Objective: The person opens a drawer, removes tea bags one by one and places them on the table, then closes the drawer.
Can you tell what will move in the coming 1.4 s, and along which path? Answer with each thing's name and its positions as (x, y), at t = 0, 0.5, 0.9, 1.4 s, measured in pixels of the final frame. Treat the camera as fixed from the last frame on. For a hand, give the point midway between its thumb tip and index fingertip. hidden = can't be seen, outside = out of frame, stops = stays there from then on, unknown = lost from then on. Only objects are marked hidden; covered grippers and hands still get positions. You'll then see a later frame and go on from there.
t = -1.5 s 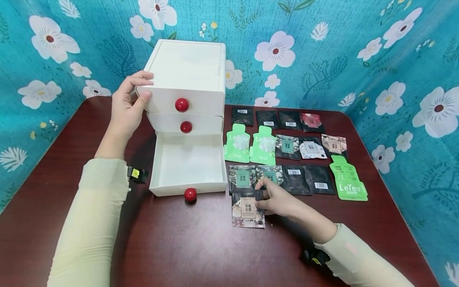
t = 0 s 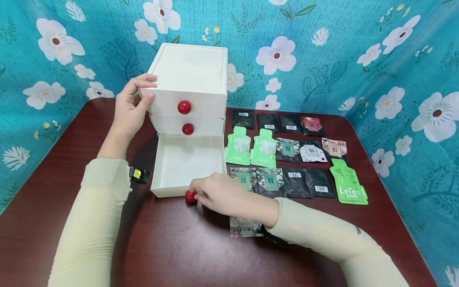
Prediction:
white drawer with red knob: (190, 164) (190, 165) (188, 161) (186, 151)
right hand: (197, 197) (192, 203) (189, 193) (188, 173)

